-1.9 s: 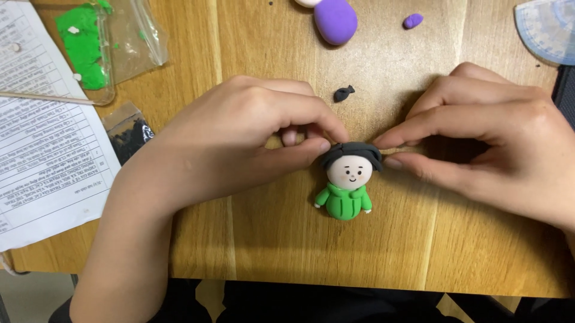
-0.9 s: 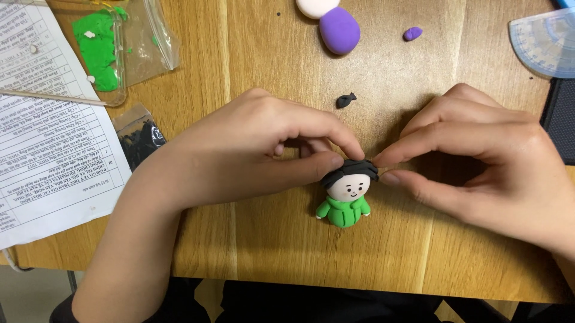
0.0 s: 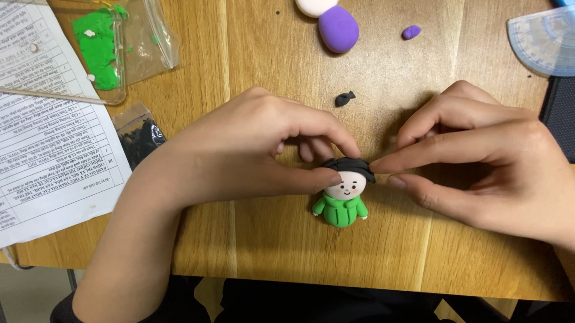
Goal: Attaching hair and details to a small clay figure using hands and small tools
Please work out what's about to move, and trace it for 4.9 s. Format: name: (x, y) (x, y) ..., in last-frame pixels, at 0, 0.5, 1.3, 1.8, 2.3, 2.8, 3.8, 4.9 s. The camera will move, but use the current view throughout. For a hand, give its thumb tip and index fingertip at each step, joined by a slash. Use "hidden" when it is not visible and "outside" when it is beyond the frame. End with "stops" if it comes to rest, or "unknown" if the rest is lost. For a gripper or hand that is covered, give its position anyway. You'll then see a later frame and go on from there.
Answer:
clay figure with green hoodie: (343, 192) (345, 194) (352, 199) (348, 195) (350, 181) (345, 183) (342, 181) (348, 181)
left hand: (339, 184)/(354, 172) (324, 170)/(362, 170) (345, 192)/(372, 173) (339, 190)/(371, 166) (343, 168)/(365, 149) (321, 146)/(358, 132) (315, 150)/(346, 150) (325, 165)/(341, 152)
right hand: (397, 177)/(378, 161) (390, 180)/(376, 152) (399, 180)/(376, 169) (381, 191)/(378, 164) (418, 116)/(406, 107) (467, 86)/(450, 66) (386, 166)/(367, 136) (382, 166)/(367, 135)

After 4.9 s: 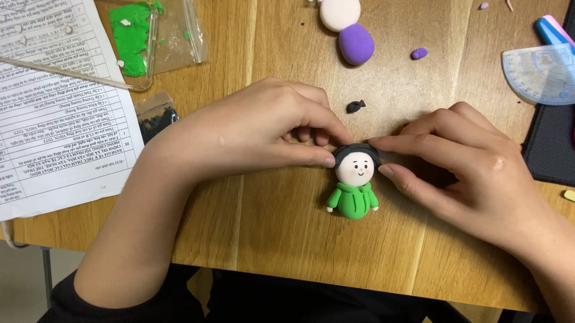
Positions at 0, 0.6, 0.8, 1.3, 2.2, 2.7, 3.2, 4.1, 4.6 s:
clay figure with green hoodie: (355, 180) (356, 181) (355, 181) (355, 181) (358, 190) (362, 207) (361, 185) stops
small black clay lump: (355, 107) (355, 107) (355, 107) (355, 107) (355, 107) (355, 107) (355, 107) (396, 117) hidden
left hand: (337, 162)/(350, 153) (337, 167)/(346, 158) (331, 175)/(346, 157) (321, 167)/(350, 154) (330, 167)/(362, 168) (349, 193)/(371, 189) (341, 145)/(370, 150) (394, 129)/(393, 115) (422, 147)/(431, 136)
right hand: (386, 170)/(375, 140) (390, 165)/(375, 140) (400, 155)/(377, 136) (413, 153)/(381, 143) (395, 176)/(386, 159) (402, 212)/(395, 193) (462, 110)/(448, 93) (445, 122)/(441, 90) (416, 131)/(419, 125)

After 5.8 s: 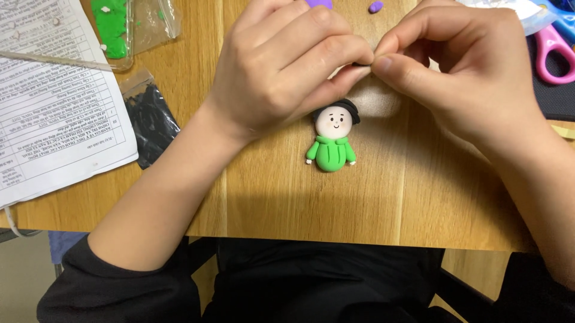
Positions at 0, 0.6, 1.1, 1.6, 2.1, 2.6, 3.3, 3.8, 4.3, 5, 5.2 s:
small black clay lump: (367, 64) hidden hidden (364, 58) (314, 55) (319, 60) stops
translucent blue protractor piece: (526, 13) (526, 13) (526, 13) (526, 13) (526, 13) (526, 13) (526, 13) (526, 13) (477, 49) (440, 102) (402, 78)
left hand: (363, 46)/(357, 56) (361, 61)/(366, 53) (360, 60)/(377, 50) (360, 51)/(352, 45) (317, 66)/(319, 44) (312, 52)/(317, 35) (310, 50)/(316, 34) (310, 58)/(320, 37) (312, 39)/(314, 30) (313, 42)/(317, 34) (314, 47)/(317, 37)
right hand: (372, 54)/(379, 59) (366, 60)/(357, 48) (366, 71)/(373, 62) (431, 16)/(435, 26) (447, 52)/(480, 90) (418, 84)/(424, 77) (417, 79)/(420, 76) (417, 99)/(422, 50) (474, 78)/(488, 44) (423, 122)/(431, 89) (393, 104)/(402, 66)

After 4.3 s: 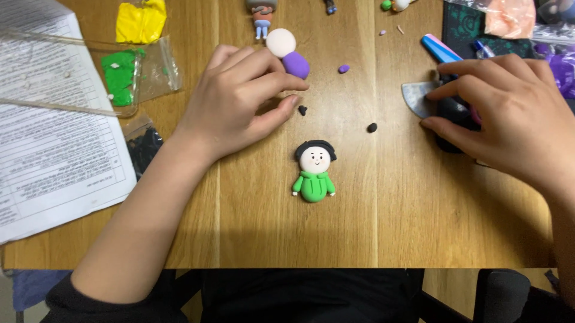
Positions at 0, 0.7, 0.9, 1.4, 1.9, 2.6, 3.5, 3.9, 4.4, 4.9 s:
black clay hair strand: (372, 127) (372, 127) (372, 127) (372, 127) (372, 127) hidden hidden (388, 150) (387, 138) (389, 155)
translucent blue protractor piece: (429, 99) (403, 141) (372, 122) (365, 119) (484, 124) (408, 142) (380, 159) (389, 125) (400, 122) (387, 132)
left hand: (298, 95)/(300, 89) (298, 97)/(301, 91) (299, 101)/(302, 93) (301, 97)/(304, 94) (397, 164)/(377, 148) (384, 158)/(383, 115) (334, 103)/(335, 86) (334, 103)/(333, 93) (326, 95)/(326, 90) (326, 96)/(324, 94)
right hand: (428, 123)/(435, 98) (391, 160)/(394, 133) (365, 145)/(370, 116) (361, 140)/(367, 115) (470, 152)/(506, 113) (411, 167)/(412, 138) (381, 172)/(395, 149) (389, 159)/(420, 134) (402, 145)/(409, 117) (390, 158)/(387, 136)

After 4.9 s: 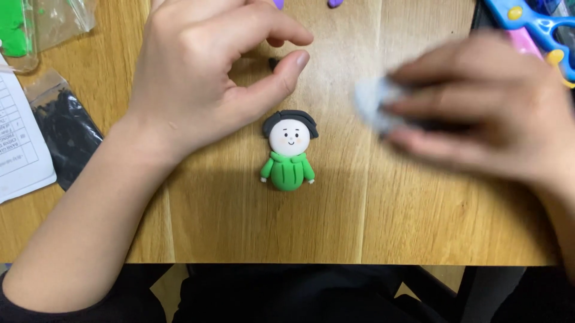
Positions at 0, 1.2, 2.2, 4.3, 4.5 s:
translucent blue protractor piece: (386, 103) (404, 55) (397, 74) (406, 102) (514, 23)
left hand: (300, 50)/(297, 47) (287, 36)/(291, 46) (285, 35)/(283, 44) (273, 24)/(270, 27) (271, 24)/(272, 31)
right hand: (386, 143)/(385, 112) (405, 76)/(420, 27) (388, 110)/(415, 57) (441, 125)/(439, 76) (494, 47)/(553, 55)

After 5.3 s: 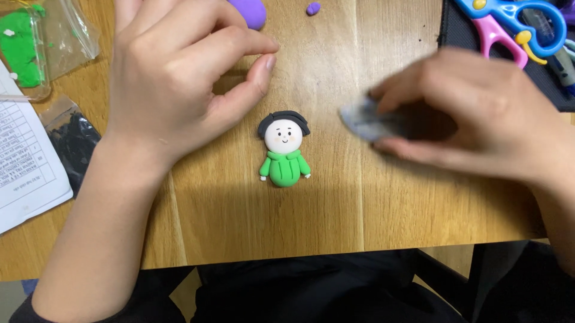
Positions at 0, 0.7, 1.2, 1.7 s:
black clay hair strand: (375, 120) (374, 120) (331, 115) (279, 109)
translucent blue protractor piece: (374, 119) (423, 51) stops
left hand: (263, 43)/(264, 51) (259, 142)/(279, 92) (251, 111)/(264, 101) (248, 95)/(245, 109)
right hand: (379, 147)/(390, 113) (387, 131)/(390, 102) unknown

